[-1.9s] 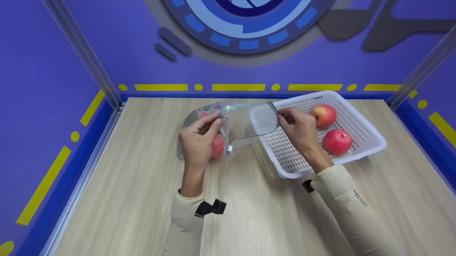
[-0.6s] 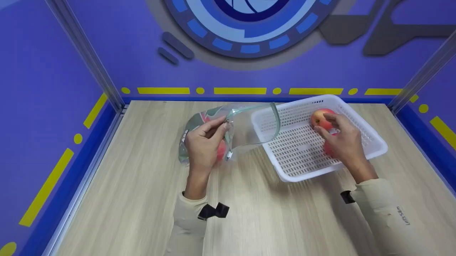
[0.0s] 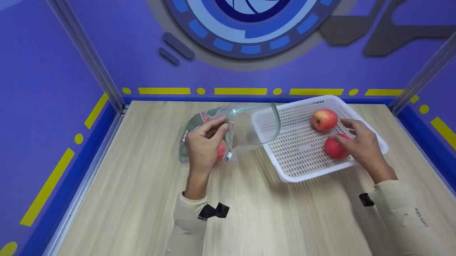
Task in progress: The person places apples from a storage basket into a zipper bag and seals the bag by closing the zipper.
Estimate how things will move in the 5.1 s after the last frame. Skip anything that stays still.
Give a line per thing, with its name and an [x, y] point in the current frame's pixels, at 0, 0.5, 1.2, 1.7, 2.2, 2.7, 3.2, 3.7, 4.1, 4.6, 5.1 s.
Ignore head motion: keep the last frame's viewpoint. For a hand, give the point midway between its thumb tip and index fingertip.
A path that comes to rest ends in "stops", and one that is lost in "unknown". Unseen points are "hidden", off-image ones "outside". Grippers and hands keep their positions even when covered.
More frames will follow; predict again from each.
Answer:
red apple: [337, 146] [337, 145] [334, 141] [332, 133] [305, 126] [284, 123] [272, 130] [269, 133] [239, 147] [236, 143] [234, 141]
left hand: [229, 125] [229, 125] [229, 126] [230, 126] [229, 126] [235, 127] [239, 128] [239, 128] [237, 128] [225, 124] [220, 123]
right hand: [337, 132] [335, 138] [335, 141] [336, 132] [313, 128] [293, 126] [278, 131] [282, 129] [279, 130] [275, 123] [275, 120]

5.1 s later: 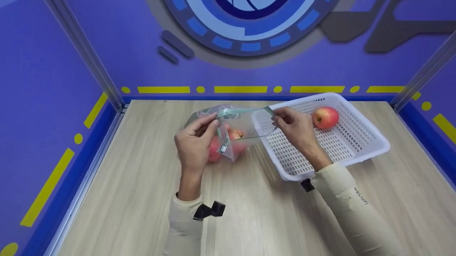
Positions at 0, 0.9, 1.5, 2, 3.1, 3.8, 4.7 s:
red-yellow apple: [325, 118] [325, 118] [325, 118] [325, 118] [321, 124] [313, 111] [279, 126]
left hand: [220, 121] [228, 123] stops
right hand: [276, 119] [309, 114] [325, 113] [327, 118] [321, 124] [317, 112] [286, 126]

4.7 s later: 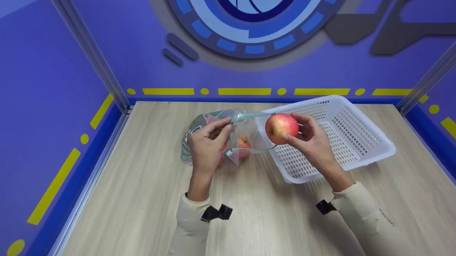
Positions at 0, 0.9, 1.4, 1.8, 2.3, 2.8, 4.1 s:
clear zipper bag with green print: [232, 136] [228, 136] [228, 138] [229, 139] [230, 137] [231, 138] [211, 106]
red-yellow apple: [281, 129] [265, 133] [250, 150] [251, 151] [250, 154] [248, 155] [232, 104]
left hand: [233, 127] [237, 127] [236, 127] [231, 126] [240, 152] [233, 162] [180, 75]
right hand: [290, 129] [271, 133] [270, 134] [267, 128] [272, 112] [276, 110] [264, 91]

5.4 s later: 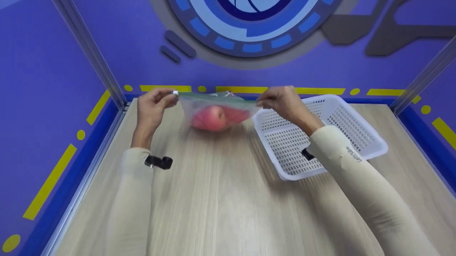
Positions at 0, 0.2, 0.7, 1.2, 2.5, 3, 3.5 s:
clear zipper bag with green print: [216, 112] [218, 115] [218, 118] [220, 116] [213, 119] stops
left hand: [179, 96] [181, 108] [192, 124] [196, 128] [178, 126] [167, 128] [170, 132]
right hand: [259, 106] [261, 117] [226, 122] [198, 130] [234, 128] [250, 126] [255, 133]

